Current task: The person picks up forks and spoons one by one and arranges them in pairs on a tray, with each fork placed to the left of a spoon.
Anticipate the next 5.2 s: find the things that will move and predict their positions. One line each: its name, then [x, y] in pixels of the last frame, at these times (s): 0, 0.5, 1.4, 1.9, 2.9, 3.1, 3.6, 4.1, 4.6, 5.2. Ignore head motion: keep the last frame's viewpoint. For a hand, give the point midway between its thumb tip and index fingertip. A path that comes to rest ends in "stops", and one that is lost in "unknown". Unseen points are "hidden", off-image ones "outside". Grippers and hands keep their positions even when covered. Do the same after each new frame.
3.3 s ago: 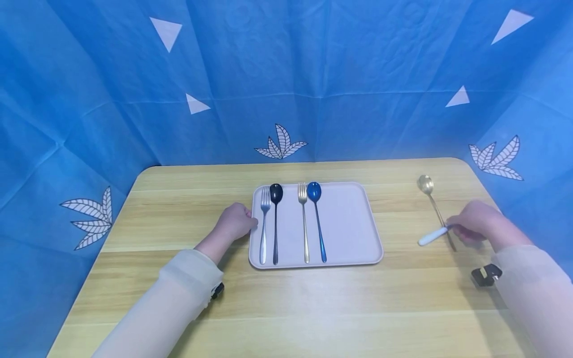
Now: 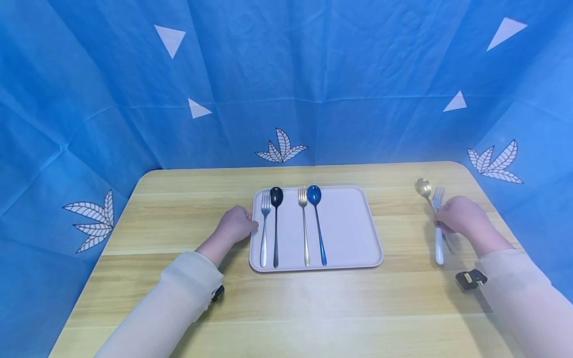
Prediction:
fork with light blue handle: [439, 225] [431, 223] [415, 217] [407, 218] [392, 219] [387, 219] [375, 220] [368, 221] [361, 222] [354, 224]
right hand: [436, 220] [428, 215] [411, 207] [401, 210] [385, 211] [381, 211] [370, 213] [362, 213] [355, 215] [351, 218]

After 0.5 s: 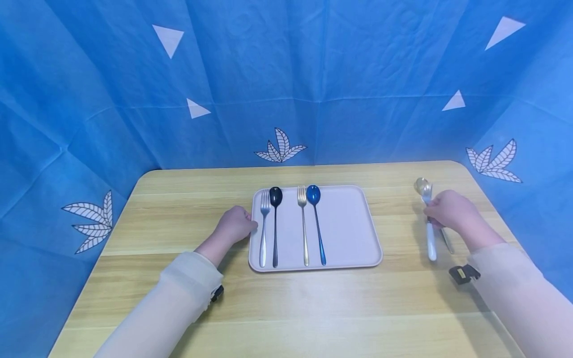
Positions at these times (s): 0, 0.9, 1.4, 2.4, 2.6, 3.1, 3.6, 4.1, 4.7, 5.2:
fork with light blue handle: [430, 223] [414, 216] [406, 217] [391, 219] [386, 219] [374, 220] [367, 221] [360, 222] [353, 223] [351, 224]
right hand: [427, 215] [410, 207] [400, 209] [385, 211] [380, 210] [369, 212] [361, 212] [355, 215] [350, 218] [349, 219]

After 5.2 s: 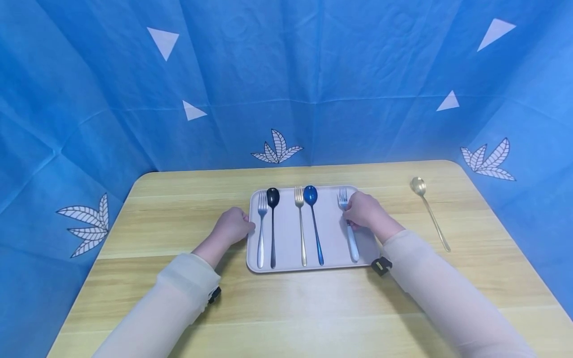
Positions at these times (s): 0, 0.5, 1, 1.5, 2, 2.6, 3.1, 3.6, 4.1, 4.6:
right hand: [346, 218] [344, 218] [342, 219] [342, 218] [341, 216] [342, 218] [350, 216] [363, 214] [376, 208] [393, 202]

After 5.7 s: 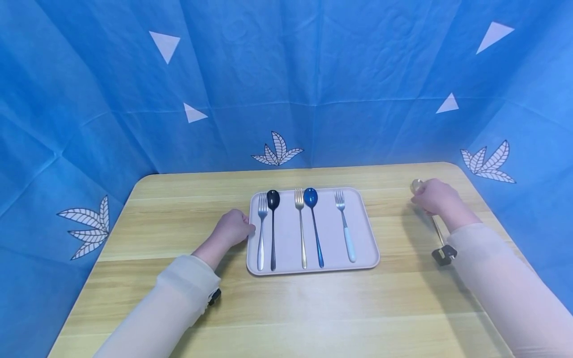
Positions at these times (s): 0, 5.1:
long gold spoon: [431, 215] [415, 220]
right hand: [413, 201] [410, 214]

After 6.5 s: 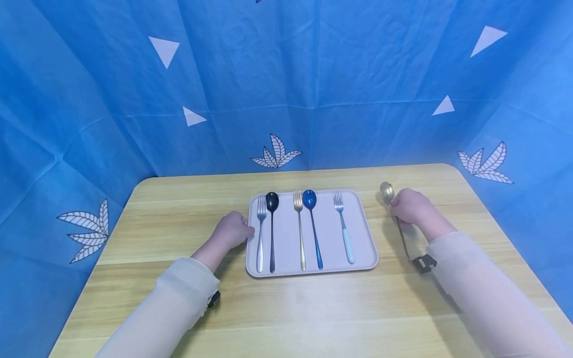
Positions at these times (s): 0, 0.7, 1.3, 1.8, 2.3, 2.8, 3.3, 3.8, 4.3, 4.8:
long gold spoon: [397, 220] [389, 220] [379, 220] [371, 221] [365, 222] [361, 224] [360, 225] [358, 226] stops
right hand: [390, 212] [382, 213] [373, 213] [365, 214] [362, 215] [358, 215] [357, 217] stops

